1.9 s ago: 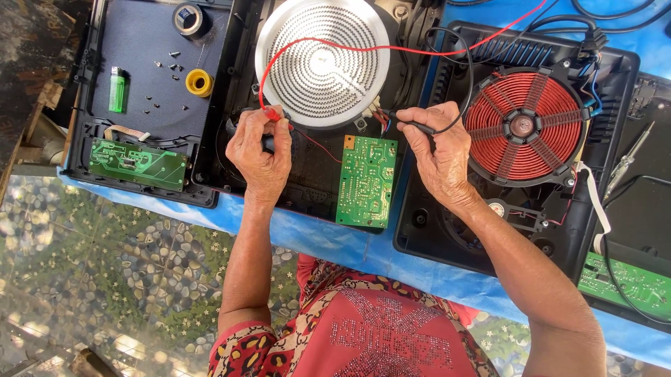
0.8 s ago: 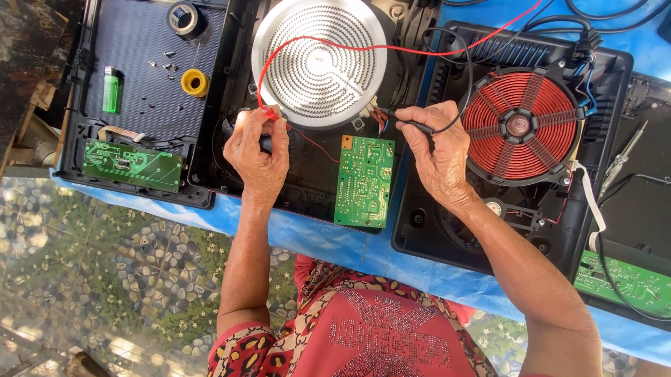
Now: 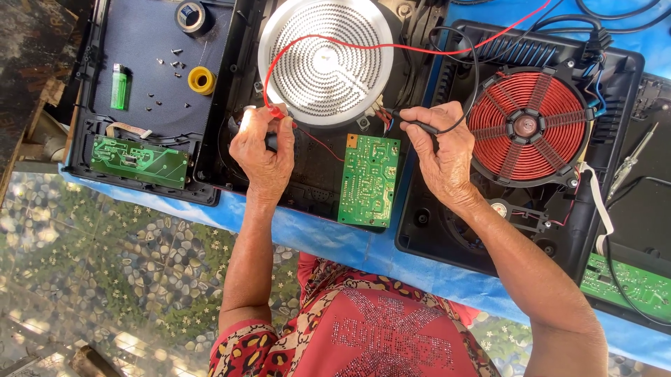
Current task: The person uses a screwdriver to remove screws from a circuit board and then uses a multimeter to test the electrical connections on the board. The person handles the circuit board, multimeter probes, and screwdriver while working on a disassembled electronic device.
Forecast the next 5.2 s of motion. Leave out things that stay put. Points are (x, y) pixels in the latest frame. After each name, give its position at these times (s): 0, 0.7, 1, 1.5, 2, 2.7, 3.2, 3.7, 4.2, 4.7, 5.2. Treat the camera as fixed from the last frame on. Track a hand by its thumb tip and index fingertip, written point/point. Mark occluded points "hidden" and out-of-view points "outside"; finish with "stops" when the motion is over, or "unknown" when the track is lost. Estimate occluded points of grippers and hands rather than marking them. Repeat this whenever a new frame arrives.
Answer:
red multimeter probe: (278, 113) (281, 115) (285, 115) (291, 119) (286, 115) (288, 116) (293, 118) (297, 120) stops
left hand: (286, 116)/(281, 107) (290, 118)/(286, 110) (293, 117)/(291, 109) (300, 122)/(297, 116) (291, 117)/(290, 111) (295, 116)/(293, 113) (298, 118)/(298, 114) (301, 122)/(301, 118) (301, 124)/(301, 119) (299, 122)/(301, 116) (302, 125)/(304, 121)

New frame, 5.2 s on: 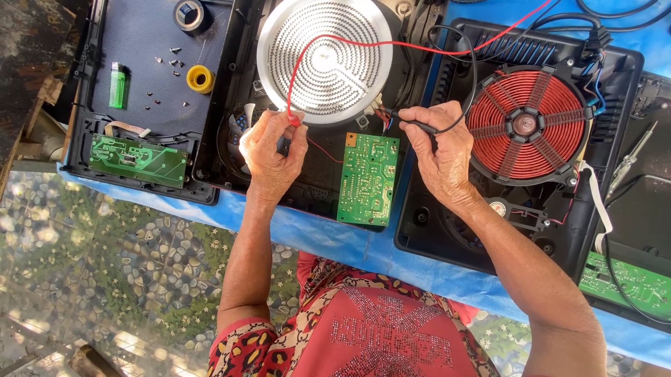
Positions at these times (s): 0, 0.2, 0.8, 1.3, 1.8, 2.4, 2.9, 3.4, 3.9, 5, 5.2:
red multimeter probe: (295, 121) (298, 124) (319, 141) (330, 153) (331, 160) (323, 160) (314, 157) (304, 157) (295, 153) (304, 152) (305, 153)
left hand: (300, 123)/(302, 119) (303, 125)/(304, 122) (327, 141)/(325, 140) (338, 156)/(339, 153) (338, 158)/(344, 155) (328, 159)/(333, 153) (318, 154)/(321, 149) (311, 154)/(314, 148) (302, 153)/(300, 144) (310, 152)/(308, 143) (312, 152)/(311, 144)
right hand: (411, 121)/(402, 111) (412, 121)/(403, 111) (411, 121)/(406, 109) (413, 120)/(406, 111) (409, 123)/(404, 112) (408, 124)/(404, 114) (409, 123)/(404, 111) (411, 119)/(408, 110) (427, 120)/(413, 117) (409, 126)/(402, 117) (408, 126)/(401, 117)

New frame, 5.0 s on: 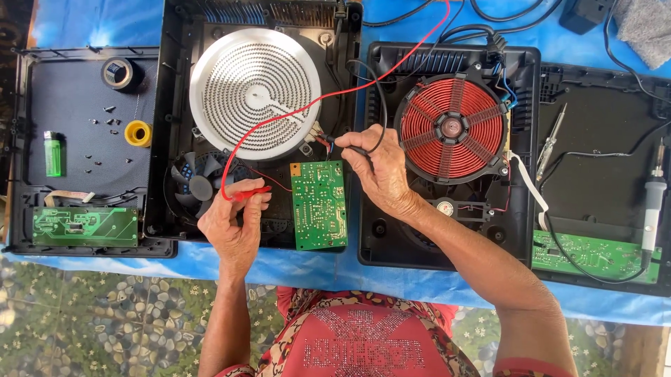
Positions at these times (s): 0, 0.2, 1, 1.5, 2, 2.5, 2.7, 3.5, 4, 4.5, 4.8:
red multimeter probe: (250, 193) (251, 193) (250, 194) (255, 195) (256, 192) (244, 197) (251, 193) (242, 192) (249, 192) (226, 184) (225, 178)
left hand: (256, 191)/(252, 183) (258, 190)/(256, 184) (261, 195)/(259, 196) (263, 197)/(259, 198) (264, 196)/(259, 190) (253, 195)/(251, 199) (260, 195)/(253, 190) (249, 189)/(244, 181) (260, 191)/(254, 181) (234, 182)/(229, 174) (235, 174)/(228, 165)

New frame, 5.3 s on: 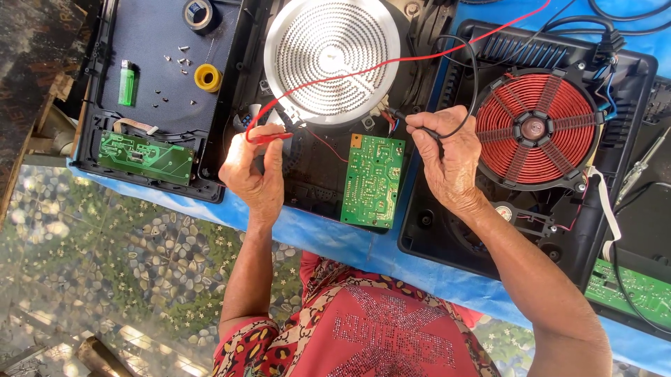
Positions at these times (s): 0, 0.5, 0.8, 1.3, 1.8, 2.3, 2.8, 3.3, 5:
red multimeter probe: (272, 137) (364, 131) (472, 145) (634, 57) outside (670, 35) (669, 37) outside hidden
black multimeter probe: (421, 129) (459, 130) (523, 161) outside outside outside outside outside hidden
left hand: (281, 136)/(278, 128) (372, 134)/(367, 128) (480, 155)/(473, 148) (644, 71)/(636, 73) outside (663, 50)/(659, 50) (667, 50)/(667, 49) outside outside
right hand: (420, 127)/(410, 117) (469, 126)/(453, 118) (502, 157)/(504, 130) outside outside (663, 107)/outside (662, 106)/outside (670, 106)/outside unknown

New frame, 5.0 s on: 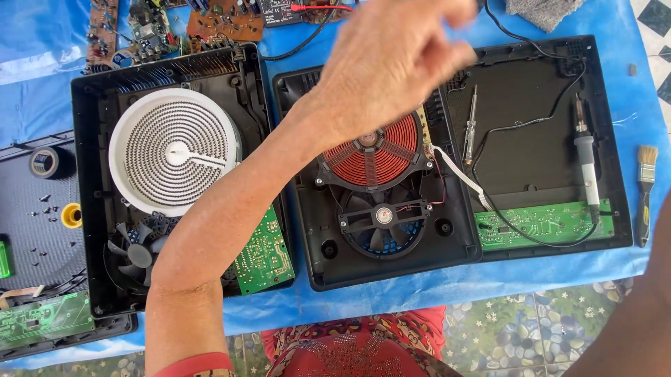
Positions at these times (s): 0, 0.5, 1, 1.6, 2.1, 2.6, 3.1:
red multimeter probe: hidden hidden hidden hidden (605, 71) (609, 125) hidden
left hand: (462, 50)/(459, 32) (409, 49)/(406, 42) (458, 70)/(450, 61) (460, 72)/(447, 68) (450, 69)/(439, 59) (370, 108)/(370, 83) (260, 203)/(264, 172)

